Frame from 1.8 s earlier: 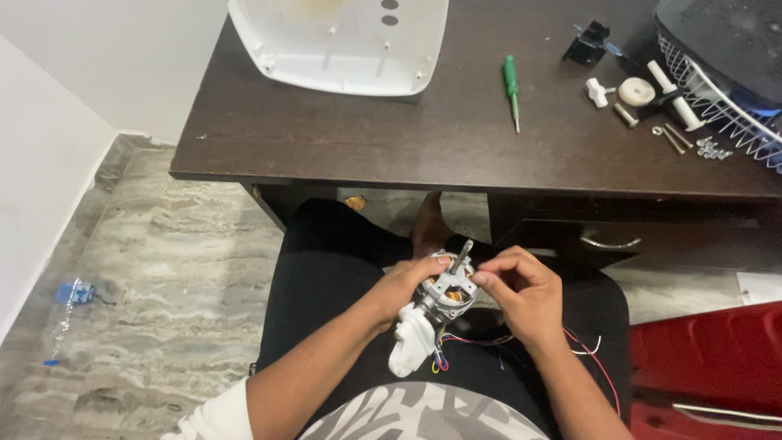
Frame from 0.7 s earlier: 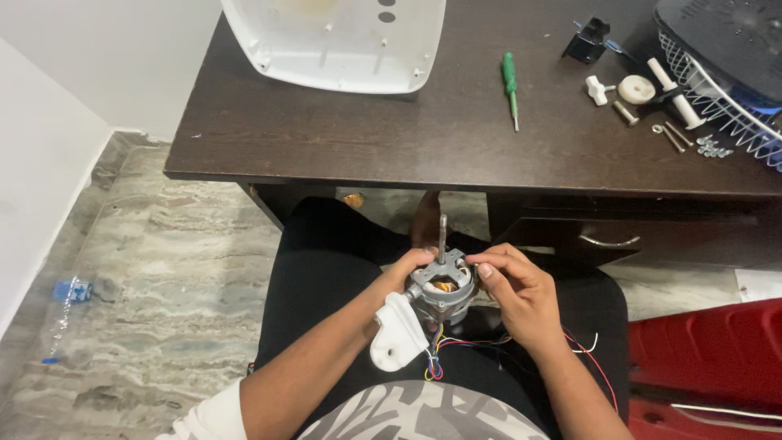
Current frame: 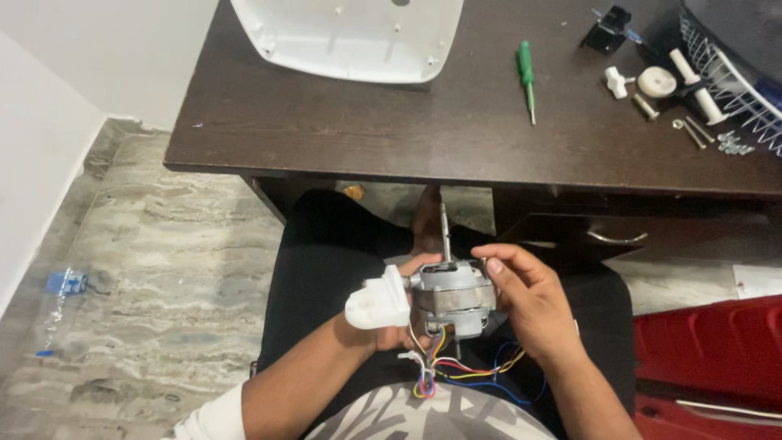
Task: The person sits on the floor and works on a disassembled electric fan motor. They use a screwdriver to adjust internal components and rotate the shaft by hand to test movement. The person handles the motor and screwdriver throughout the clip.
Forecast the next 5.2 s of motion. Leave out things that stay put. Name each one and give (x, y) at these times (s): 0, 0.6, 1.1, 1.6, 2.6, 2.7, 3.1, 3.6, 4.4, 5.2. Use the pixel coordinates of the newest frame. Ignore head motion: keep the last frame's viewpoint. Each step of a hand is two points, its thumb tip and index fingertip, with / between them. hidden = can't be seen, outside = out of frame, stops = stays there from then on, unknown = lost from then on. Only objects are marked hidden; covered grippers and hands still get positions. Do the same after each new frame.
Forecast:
metal fan motor with white bracket and wires: (451, 297) (447, 299) (447, 299) (448, 299) (448, 268) (448, 268) (458, 264) (461, 269) (455, 265) (455, 263)
left hand: (432, 257)/(459, 293) (423, 257)/(448, 283) (428, 253)/(463, 288) (422, 251)/(454, 281) (473, 295)/(434, 243) (473, 298)/(436, 243) (472, 314)/(434, 233) (476, 324)/(448, 244) (473, 316)/(439, 240) (466, 299)/(434, 236)
right hand: (491, 265)/(476, 254) (477, 326)/(470, 263) (482, 320)/(480, 262) (485, 316)/(484, 280) (491, 248)/(500, 267) (493, 256)/(498, 263) (497, 263)/(505, 263) (501, 254)/(492, 289) (499, 265)/(493, 280) (493, 272)/(498, 257)

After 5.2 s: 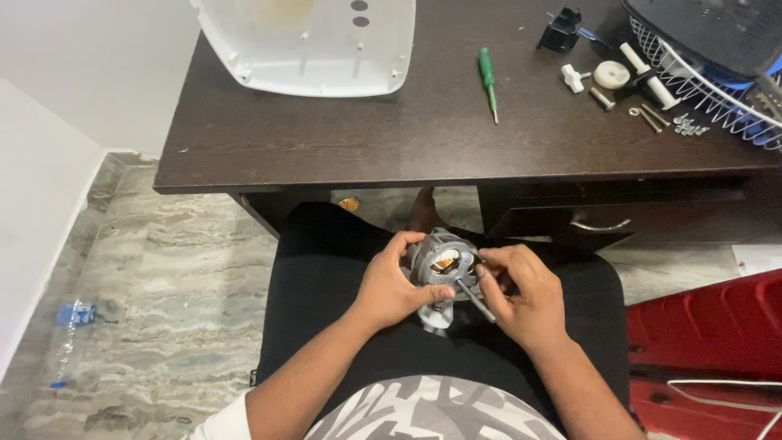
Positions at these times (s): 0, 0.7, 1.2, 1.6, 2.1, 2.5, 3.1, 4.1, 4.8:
metal fan motor with white bracket and wires: (444, 265) (427, 264) stops
long metal screw: (477, 260) (445, 240) (449, 241) (452, 247) (449, 246) (456, 245) stops
left hand: (456, 299)/(423, 241) (405, 229)/(430, 247) (402, 228)/(430, 243) (406, 231)/(430, 244) stops
right hand: (479, 271)/(482, 256) (453, 241)/(442, 230) (454, 241)/(447, 232) (459, 245)/(451, 238) (455, 247)/(462, 246) (458, 246)/(465, 243) (461, 247)/(457, 245) stops

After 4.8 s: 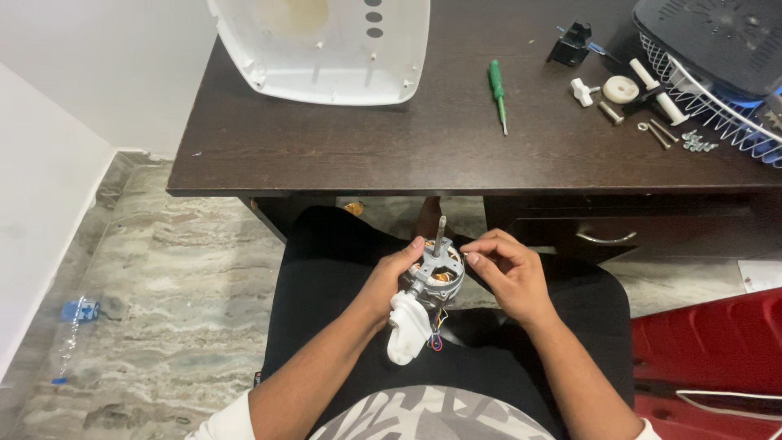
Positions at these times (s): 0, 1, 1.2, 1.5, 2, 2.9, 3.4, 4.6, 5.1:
metal fan motor with white bracket and wires: (437, 275) (436, 273) (437, 275) (437, 277) (437, 275) (437, 279) (436, 276) (461, 113) (455, 111)
left hand: (418, 239)/(443, 256) (415, 237)/(440, 253) (416, 240)/(440, 258) (417, 240)/(443, 257) (416, 241)/(442, 258) (416, 244)/(441, 261) (413, 244)/(438, 258) (475, 132)/(436, 78) (452, 123)/(433, 88)
right hand: (469, 260)/(465, 253) (471, 259)/(463, 246) (470, 256)/(466, 249) (465, 259)/(470, 255) (467, 263)/(462, 251) (467, 260)/(468, 254) (465, 259)/(462, 254) (518, 94)/(518, 107) (660, 123)/(658, 113)

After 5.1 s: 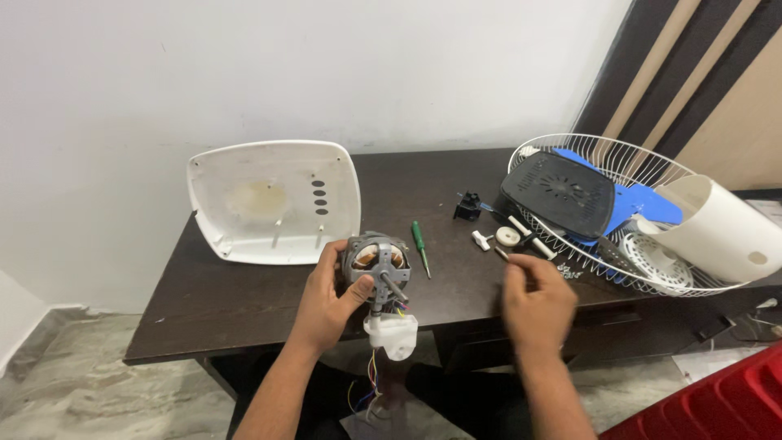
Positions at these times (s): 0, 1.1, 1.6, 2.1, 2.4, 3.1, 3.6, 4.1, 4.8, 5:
long metal screw: hidden (535, 269) (454, 289) (413, 292) (414, 299) (412, 292) (404, 299) (402, 303) (410, 298) (403, 307)
left hand: (375, 276)/(363, 248) (367, 281)/(363, 256) (379, 279)/(361, 254) (375, 280)/(366, 259) (376, 282)/(367, 262) (376, 280)/(370, 261) (376, 279)/(368, 262) (373, 282)/(362, 259) (369, 313)/(362, 262) (368, 316)/(363, 264)
right hand: (515, 262)/(514, 255) (546, 278)/(551, 279) (462, 299)/(467, 292) (420, 302)/(423, 293) (419, 305)/(422, 298) (417, 298)/(419, 288) (412, 307)/(416, 301) (404, 308)/(414, 309) (413, 310)/(421, 303) (405, 318)/(413, 309)

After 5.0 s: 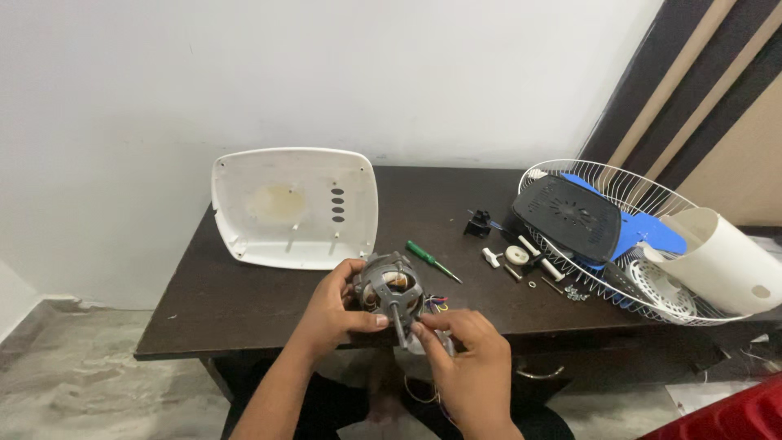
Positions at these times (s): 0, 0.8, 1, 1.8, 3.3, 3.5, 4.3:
metal fan motor with white bracket and wires: (390, 286) (390, 295) (386, 296) (390, 293) (400, 295) stops
long metal screw: (417, 317) (428, 312) (422, 327) (420, 323) (429, 318) (431, 312) (438, 305)
left hand: (383, 324)/(377, 271) (379, 345)/(377, 280) (377, 343)/(377, 278) (387, 338)/(378, 281) (401, 335)/(382, 285) (403, 335)/(380, 282) (408, 330)/(383, 281)
right hand: (420, 327)/(429, 318) (434, 325)/(437, 315) (425, 339)/(431, 330) (422, 335)/(428, 324) (430, 324)/(446, 315) (430, 322)/(445, 313) (439, 309)/(448, 301)

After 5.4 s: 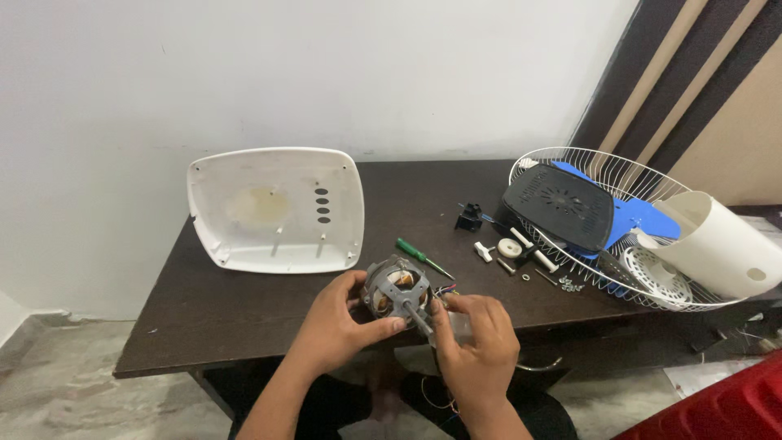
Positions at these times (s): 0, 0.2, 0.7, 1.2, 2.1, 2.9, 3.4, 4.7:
metal fan motor with white bracket and wires: (396, 290) (397, 290) (390, 276) (393, 276) (396, 270) (392, 271) (391, 274) (385, 281)
long metal screw: (435, 296) (435, 297) (428, 274) (430, 274) (416, 303) (409, 309) (407, 309) (469, 305)
left hand: (402, 326)/(372, 281) (401, 326)/(375, 282) (397, 311)/(355, 244) (400, 307)/(364, 250) (405, 302)/(366, 244) (398, 302)/(367, 248) (396, 302)/(367, 250) (390, 316)/(353, 253)
right hand: (439, 303)/(448, 300) (439, 309)/(446, 299) (431, 282)/(437, 272) (434, 282)/(438, 271) (427, 312)/(432, 301) (416, 320)/(422, 312) (410, 312)/(420, 320) (491, 292)/(480, 279)

